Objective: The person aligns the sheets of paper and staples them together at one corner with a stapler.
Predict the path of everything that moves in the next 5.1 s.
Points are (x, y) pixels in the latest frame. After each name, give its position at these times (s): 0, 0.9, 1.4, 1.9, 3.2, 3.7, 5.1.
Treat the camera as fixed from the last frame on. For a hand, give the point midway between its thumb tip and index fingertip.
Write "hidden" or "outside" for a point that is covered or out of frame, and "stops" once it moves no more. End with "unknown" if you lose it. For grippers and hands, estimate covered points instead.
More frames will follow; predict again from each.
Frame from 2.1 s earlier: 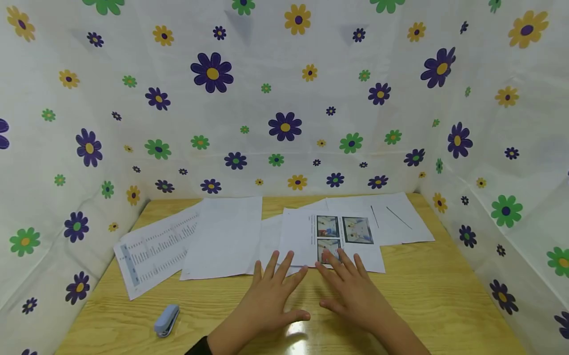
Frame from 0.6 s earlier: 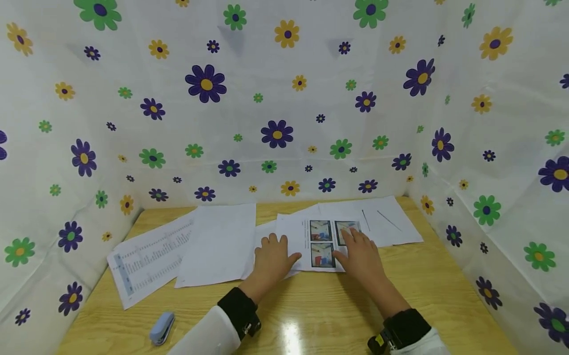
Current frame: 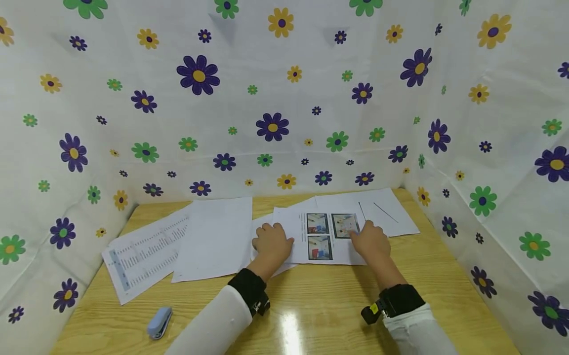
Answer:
paper sheet with printed photos: (322, 235) (322, 235) (318, 238) (322, 221) (312, 224) (316, 233) (293, 227)
left hand: (276, 231) (267, 226) (263, 222) (264, 216) (288, 221) (288, 224) (251, 213)
right hand: (346, 226) (350, 228) (343, 230) (351, 226) (341, 229) (342, 202) (311, 210)

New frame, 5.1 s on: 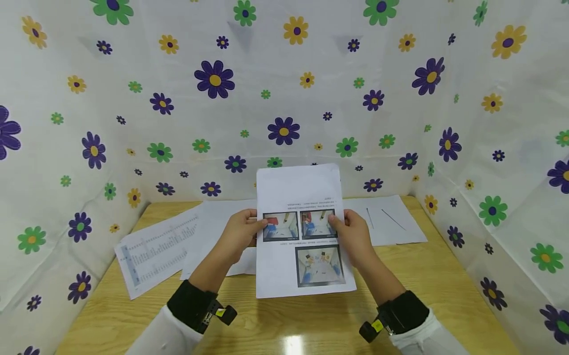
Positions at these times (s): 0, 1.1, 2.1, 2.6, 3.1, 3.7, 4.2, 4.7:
paper sheet with printed photos: (301, 230) (292, 252) (291, 268) (291, 274) stops
left hand: (260, 215) (252, 236) (252, 250) (252, 257) (253, 262) (252, 263) (252, 259) (251, 257)
right hand: (320, 213) (312, 233) (310, 250) (309, 255) stops

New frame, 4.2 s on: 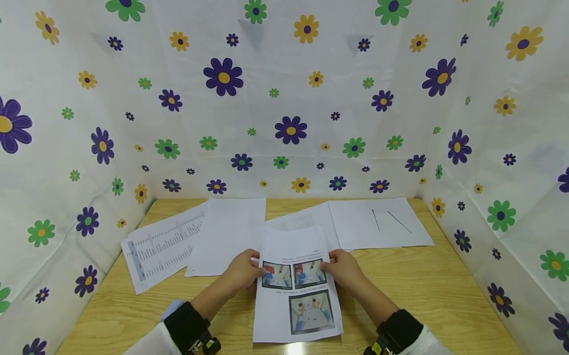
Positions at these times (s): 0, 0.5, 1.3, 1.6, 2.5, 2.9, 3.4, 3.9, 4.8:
left hand: (257, 258) (256, 256) (255, 256) (254, 255) (272, 247) (295, 241) (318, 236) (330, 229) (338, 228)
right hand: (313, 256) (314, 255) (318, 254) (321, 256) (336, 255) (347, 250) (364, 239) (374, 231) (402, 226)

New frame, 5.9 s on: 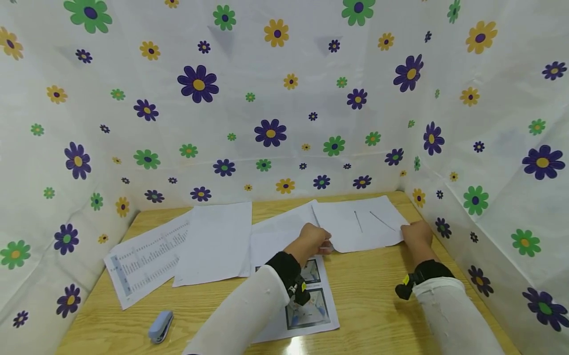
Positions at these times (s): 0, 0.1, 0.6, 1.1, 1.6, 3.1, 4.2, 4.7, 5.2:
paper sheet with two lines: (361, 223) (361, 224) (358, 226) (356, 221) (354, 213) (317, 202) (330, 240) (321, 237) (305, 237)
left hand: (316, 230) (316, 232) (314, 237) (308, 232) (308, 222) (303, 217) (296, 237) (284, 229) (265, 228)
right hand: (392, 224) (392, 226) (390, 232) (390, 232) (385, 231) (344, 226) (341, 220) (336, 222) (324, 226)

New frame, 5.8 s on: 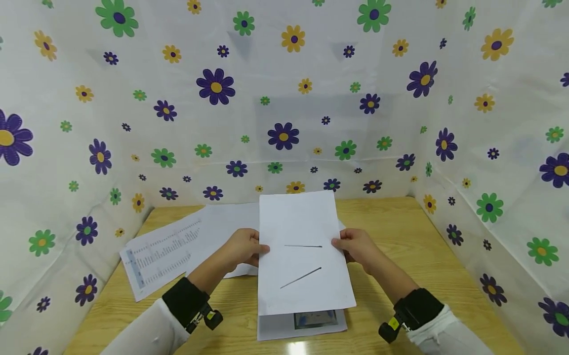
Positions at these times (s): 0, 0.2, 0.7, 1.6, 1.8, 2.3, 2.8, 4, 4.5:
paper sheet with two lines: (302, 250) (299, 254) (298, 265) (298, 276) (298, 277) (298, 278) (295, 280) (301, 281) (306, 279)
left hand: (260, 243) (257, 246) (256, 258) (257, 266) (257, 268) (256, 269) (254, 269) (257, 267) (263, 265)
right hand: (322, 238) (318, 241) (316, 250) (316, 259) (316, 260) (316, 260) (316, 262) (323, 259) (329, 258)

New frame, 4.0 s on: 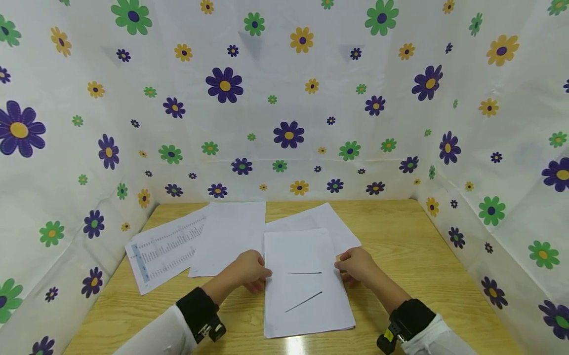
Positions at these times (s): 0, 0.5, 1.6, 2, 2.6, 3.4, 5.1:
left hand: (261, 265) (266, 263) (229, 239) (208, 232) (197, 231) (196, 234) (191, 239)
right hand: (326, 258) (332, 258) (309, 230) (281, 225) (253, 242) stops

